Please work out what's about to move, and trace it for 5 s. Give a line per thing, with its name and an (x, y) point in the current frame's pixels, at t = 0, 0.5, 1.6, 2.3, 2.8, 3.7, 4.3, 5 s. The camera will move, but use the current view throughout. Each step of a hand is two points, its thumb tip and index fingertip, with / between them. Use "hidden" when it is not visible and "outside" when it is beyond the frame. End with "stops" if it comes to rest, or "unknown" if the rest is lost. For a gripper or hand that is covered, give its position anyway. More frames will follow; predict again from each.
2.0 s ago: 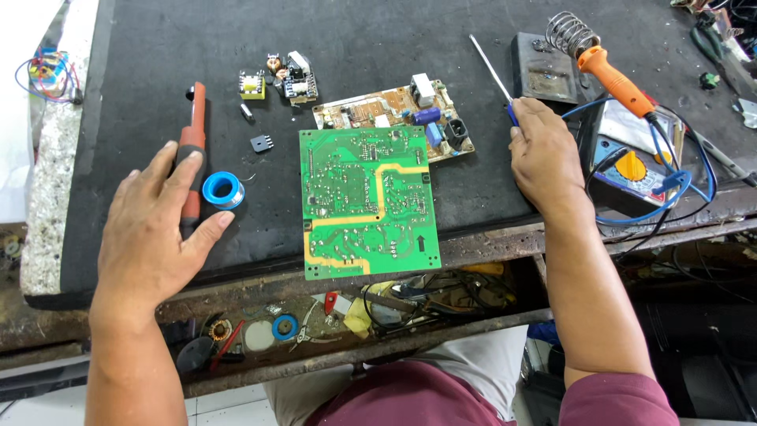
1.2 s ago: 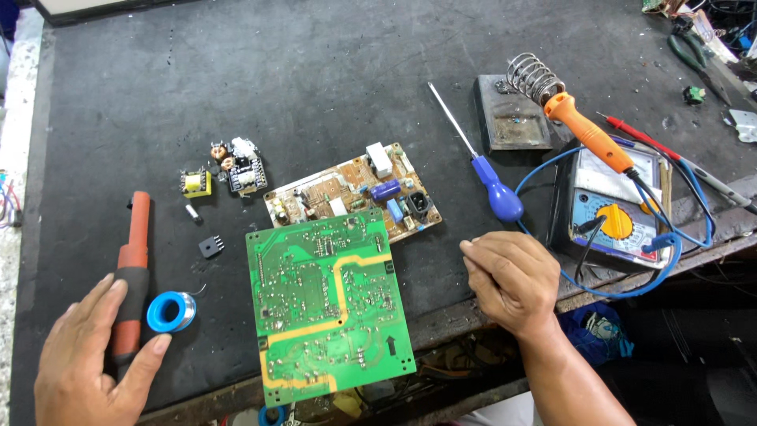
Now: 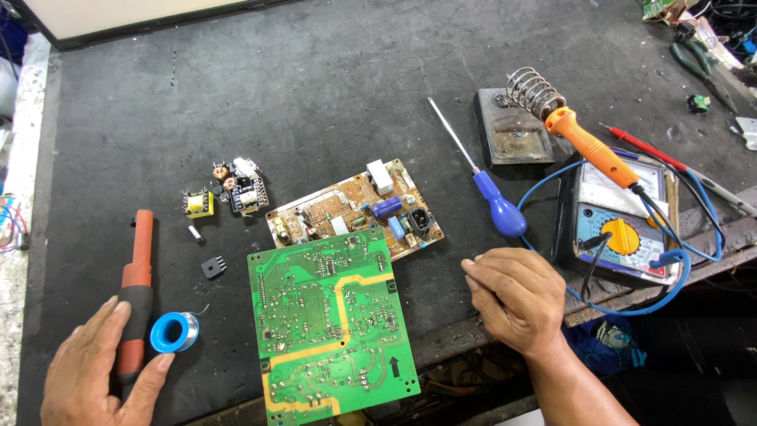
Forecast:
green circuit board: (332, 325) (332, 325) (332, 325) (332, 325) (332, 325) (328, 332) (330, 346) (360, 281)
left hand: (168, 359)/(121, 311) (159, 354)/(121, 310) (159, 352)/(112, 324) (240, 309)/(245, 293) (233, 232)/(284, 200) (263, 351)/(229, 296) outside (306, 295)/(251, 251)
right hand: (470, 277)/(466, 271) (471, 281)/(468, 277) (466, 286)/(465, 283) (473, 299)/(464, 294) (470, 300)/(464, 299) (447, 315)/(438, 308) (420, 259)/(401, 236) (446, 295)/(449, 272)

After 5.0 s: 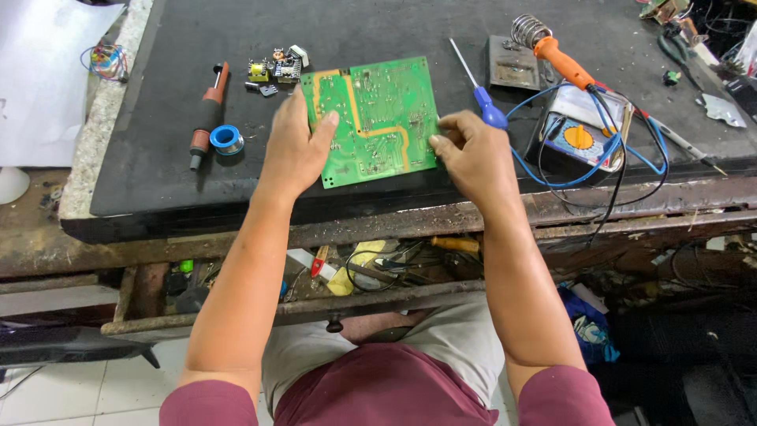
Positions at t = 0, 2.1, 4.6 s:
left hand: (332, 119)/(298, 91) (310, 141)/(292, 106) (201, 241)/(177, 232)
right hand: (434, 145)/(439, 131) (510, 154)/(494, 146) (654, 140)/(663, 124)

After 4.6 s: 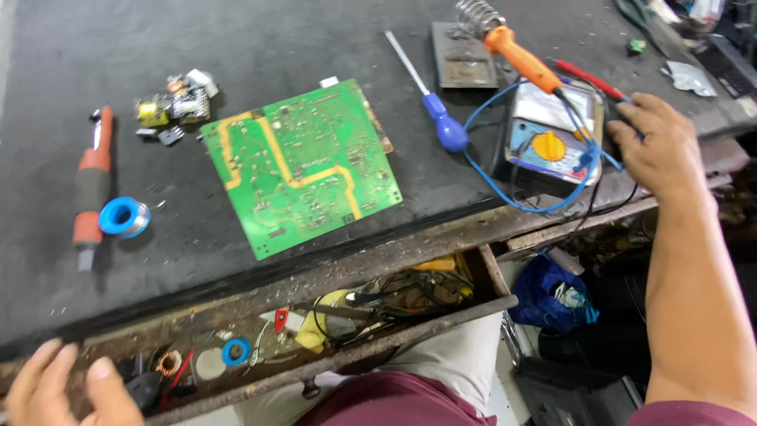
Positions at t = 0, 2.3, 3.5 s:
left hand: (112, 357)/(78, 349) outside outside
right hand: (613, 126)/(621, 105) (402, 329)/(377, 334) outside/(293, 403)

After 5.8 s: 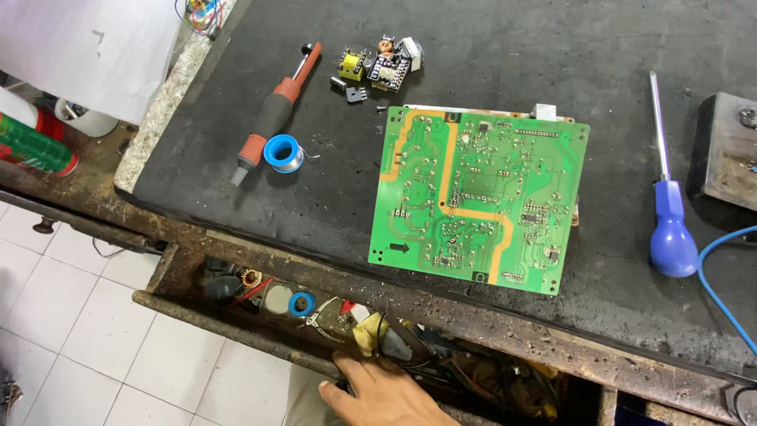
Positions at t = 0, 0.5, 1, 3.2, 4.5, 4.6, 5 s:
red and black desoldering pump: (276, 112) (276, 112) (276, 112) (151, 173) (322, 228) (319, 230) (301, 255)
orange soldering iron: hidden outside outside outside (640, 333) (643, 342) (625, 319)
right hand: (347, 422)/(328, 392) (314, 388)/(328, 366) outside outside (631, 383)/(661, 365) (631, 388)/(659, 377) (606, 364)/(643, 355)

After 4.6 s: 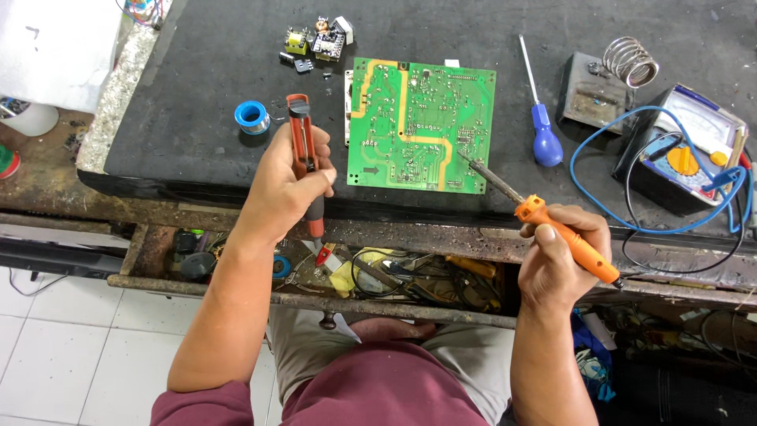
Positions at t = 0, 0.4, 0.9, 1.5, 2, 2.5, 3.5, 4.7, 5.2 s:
green circuit board: (421, 125) (421, 125) (421, 125) (416, 131) (416, 131) (416, 133) (416, 141) (413, 155) (413, 155)
red and black desoldering pump: (306, 166) (303, 171) (315, 170) (336, 162) (336, 161) (339, 163) (340, 174) (388, 20) (397, 25)
orange soldering iron: (558, 232) (545, 218) (533, 187) (519, 194) (510, 194) (499, 199) (504, 208) stops
left hand: (331, 177)/(326, 144) (309, 154)/(333, 180) (328, 154)/(334, 144) (360, 187)/(353, 144) (356, 184)/(353, 137) (355, 181)/(350, 137) (358, 199)/(356, 158) (415, 18)/(414, 18) (425, 31)/(421, 2)
right hand: (543, 230)/(559, 221) (525, 217)/(547, 208) (519, 182)/(538, 174) (508, 193)/(525, 183) (493, 195)/(515, 185) (476, 201)/(500, 191) (481, 207)/(504, 198) (487, 212)/(502, 195) (490, 209)/(505, 194)

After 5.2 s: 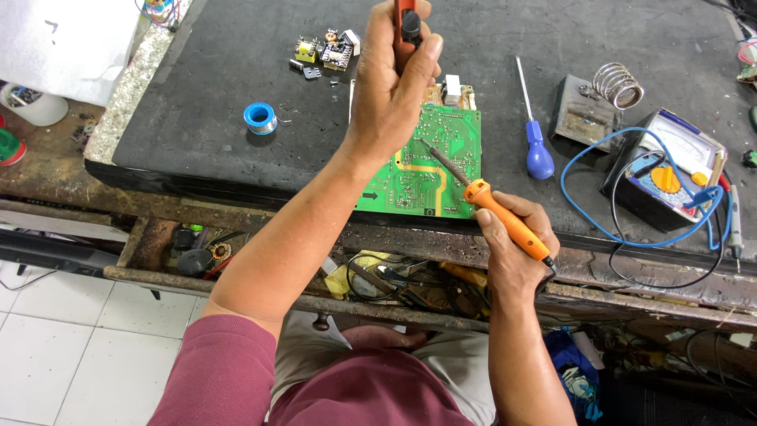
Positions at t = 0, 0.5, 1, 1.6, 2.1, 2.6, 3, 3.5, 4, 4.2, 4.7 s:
red and black desoldering pump: (406, 41) (417, 47) (424, 31) (424, 44) (430, 45) (431, 46) (433, 49) (434, 48) (431, 43) (431, 37) (427, 24)
orange soldering iron: (499, 214) (497, 218) (498, 215) (498, 218) (490, 223) (490, 224) (483, 226) (482, 226) (484, 224) stops
left hand: (432, 47)/(430, 21) (440, 57)/(440, 26) (444, 0)/(428, 16) (445, 61)/(448, 38) (451, 61)/(453, 40) (453, 61)/(454, 39) (454, 63)/(457, 40) (455, 63)/(457, 42) (452, 58)/(454, 37) (450, 55)/(452, 39) (449, 41)/(450, 25)
right hand: (485, 216)/(500, 203) (477, 223)/(497, 207) (477, 178)/(497, 160) (484, 218)/(498, 207) (473, 222)/(488, 213) (472, 225)/(488, 214) (466, 226)/(477, 215) (465, 226)/(476, 214) (466, 222)/(481, 211) stops

